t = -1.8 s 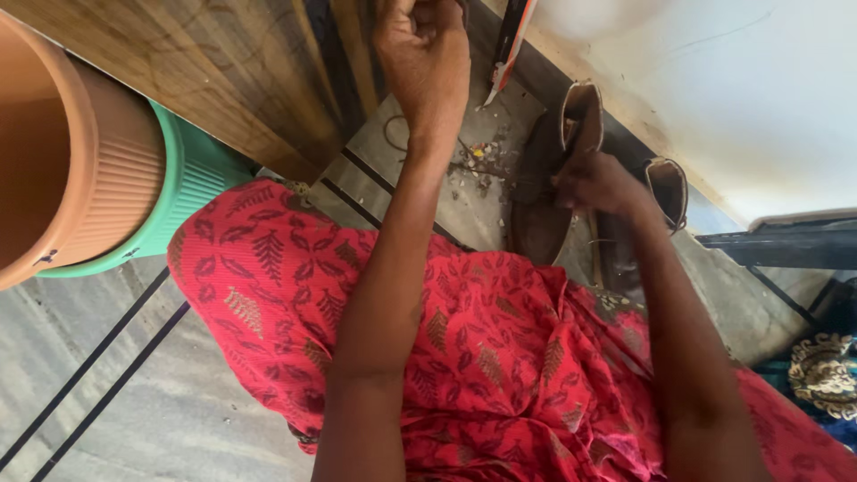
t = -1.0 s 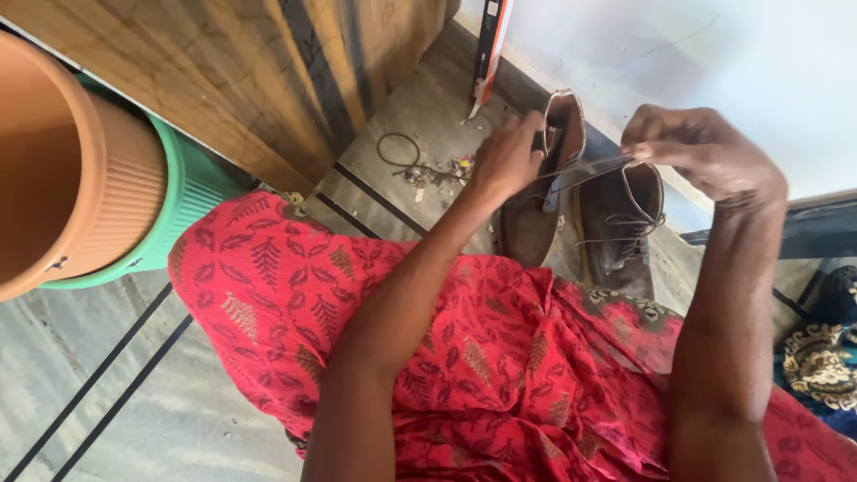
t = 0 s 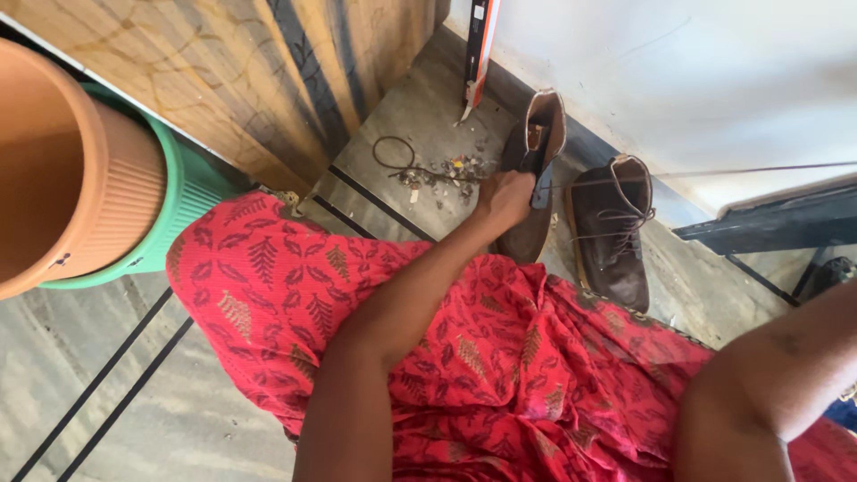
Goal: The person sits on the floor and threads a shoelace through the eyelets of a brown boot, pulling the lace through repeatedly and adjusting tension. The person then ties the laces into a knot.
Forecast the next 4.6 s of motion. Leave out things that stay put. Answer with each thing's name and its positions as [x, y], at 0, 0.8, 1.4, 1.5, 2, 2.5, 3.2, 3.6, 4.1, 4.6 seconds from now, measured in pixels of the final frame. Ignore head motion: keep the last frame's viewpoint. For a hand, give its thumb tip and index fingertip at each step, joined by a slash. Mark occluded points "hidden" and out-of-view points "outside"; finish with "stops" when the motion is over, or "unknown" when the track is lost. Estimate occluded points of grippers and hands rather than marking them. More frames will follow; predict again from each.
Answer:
brown shoelace: [669, 175] [558, 198] [500, 197] [499, 197] [494, 176] [465, 123] [487, 139] [540, 198] [538, 186] [540, 188]
left hand: [521, 198]/[523, 194] [514, 194]/[516, 193] [488, 179]/[483, 203] [489, 170]/[488, 192] [464, 123]/[476, 128] outside outside [571, 175]/[563, 182] [532, 187]/[532, 189] [524, 191]/[526, 188]
right hand: [679, 162]/[681, 159] [662, 133]/[666, 113] [586, 172]/[584, 168] [584, 169]/[582, 161] [576, 174]/[571, 166] [565, 174]/[563, 163] [542, 164]/[560, 161] [567, 171]/[572, 168] [580, 167]/[577, 168] [588, 161]/[582, 164]

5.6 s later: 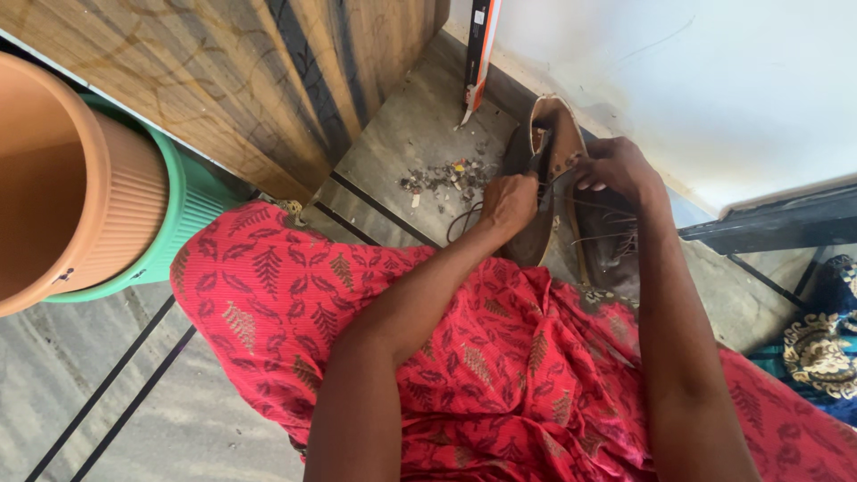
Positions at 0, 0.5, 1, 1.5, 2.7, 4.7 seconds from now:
brown shoelace: [541, 185] [540, 185] [543, 186] [542, 183] [685, 147] hidden
brown leather boot: [538, 183] [537, 185] [537, 183] [535, 183] [531, 185] [538, 214]
left hand: [528, 190]/[528, 191] [527, 188]/[525, 191] [533, 191]/[530, 194] [532, 183]/[537, 182] [513, 185]/[529, 174] [631, 111]/[617, 132]
right hand: [577, 159]/[573, 162] [577, 160]/[573, 162] [575, 166]/[568, 168] [557, 184]/[552, 183] [826, 120]/[825, 123] unknown

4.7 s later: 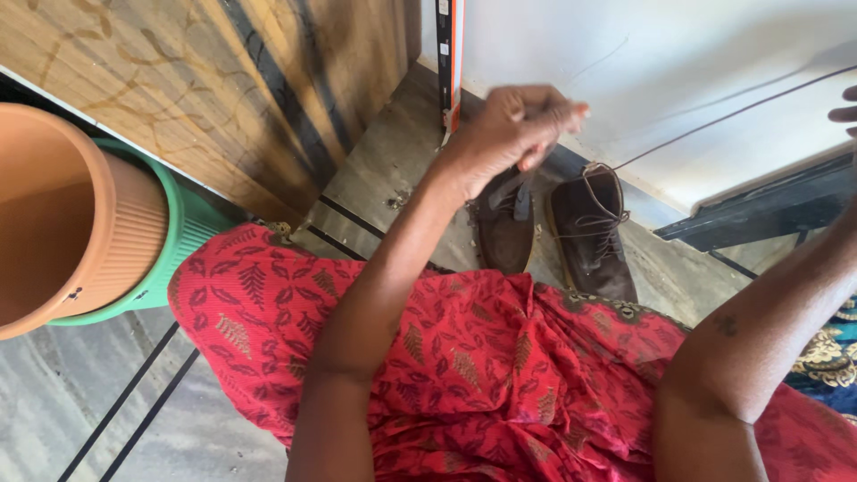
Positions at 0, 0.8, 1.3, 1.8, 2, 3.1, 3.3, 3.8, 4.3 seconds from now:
brown shoelace: hidden [475, 165] [542, 186] [574, 193] [576, 198] [518, 204] [515, 205] [511, 203] [502, 197]
left hand: [576, 117]/[569, 137] [432, 16]/[461, 15] [548, 121]/[581, 121] [542, 112]/[564, 105] [565, 123]/[581, 119] [499, 182]/[492, 183] [491, 179]/[488, 178] stops

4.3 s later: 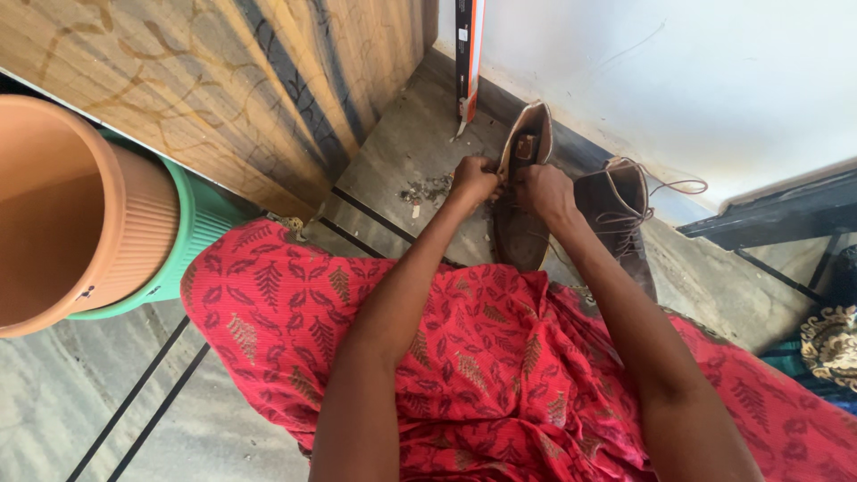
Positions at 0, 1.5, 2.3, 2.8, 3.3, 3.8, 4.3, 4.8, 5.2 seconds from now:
brown shoelace: [517, 190] [502, 173] [436, 113] [402, 102] [427, 117] [446, 124] [445, 136] [523, 183] [527, 185]
left hand: [501, 175]/[504, 171] [483, 153]/[487, 144] [364, 38]/[345, 13] outside outside [312, 8]/[311, 5] [314, 5]/[321, 15] [290, 17]/[293, 9] [302, 8]/[307, 8]
right hand: [519, 185]/[515, 182] [526, 184]/[519, 166] [528, 171]/[518, 164] [575, 175]/[569, 178] [564, 157]/[567, 166] [589, 144]/[584, 140] [557, 148]/[550, 139] [724, 52]/[711, 43] outside

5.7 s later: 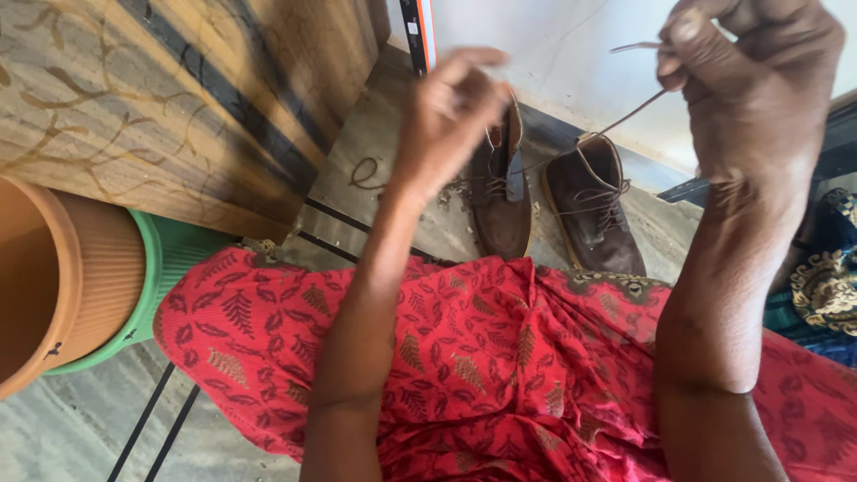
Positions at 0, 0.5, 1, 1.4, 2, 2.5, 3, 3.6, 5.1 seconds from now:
brown shoelace: [589, 138] [585, 156] [584, 160] [575, 171] [541, 177] [491, 187] [489, 184] [489, 186] [485, 179]
left hand: [501, 88]/[505, 60] [548, 103]/[561, 89] [552, 105]/[563, 97] [511, 157]/[490, 152] [490, 162]/[481, 163] [475, 164]/[474, 158] [469, 165]/[471, 159] stops
right hand: [688, 23]/[696, 18] [596, 92]/[604, 55] [595, 123]/[592, 106] [595, 124]/[587, 105] [556, 145]/[549, 137] [493, 167]/[496, 164] [497, 167]/[495, 160] [493, 167]/[492, 162] [488, 168]/[488, 165]

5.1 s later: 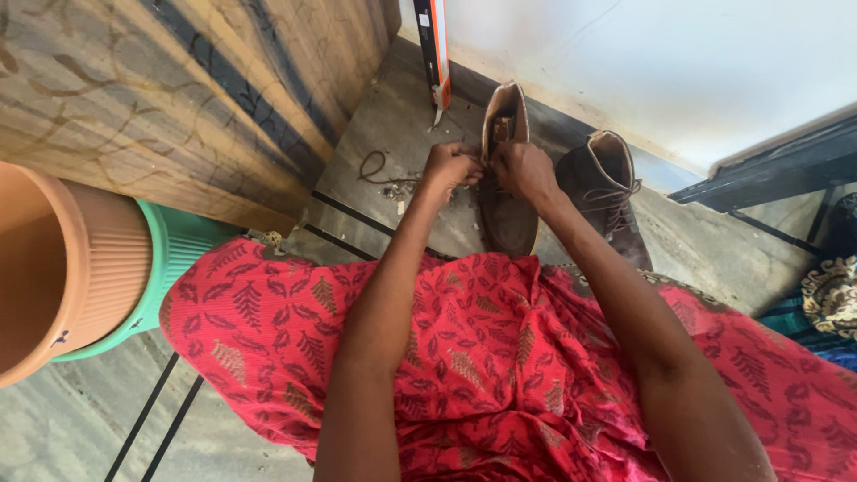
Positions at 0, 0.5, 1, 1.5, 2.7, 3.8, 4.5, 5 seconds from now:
brown shoelace: [493, 174] [489, 170] [477, 155] [435, 121] [421, 119] [540, 126] [656, 114] [608, 124]
left hand: [476, 164]/[480, 158] [475, 165]/[480, 154] [422, 102]/[423, 94] [352, 72]/[362, 58] [270, 32]/[277, 29] [347, 56]/[353, 34] [631, 154]/[639, 133] [600, 132]/[602, 116]
right hand: [495, 162]/[496, 159] [494, 165]/[491, 159] [537, 147]/[515, 122] [518, 155]/[496, 143] [474, 190]/[457, 176] [615, 33]/[604, 28] [756, 21]/outside [613, 92]/[611, 72]

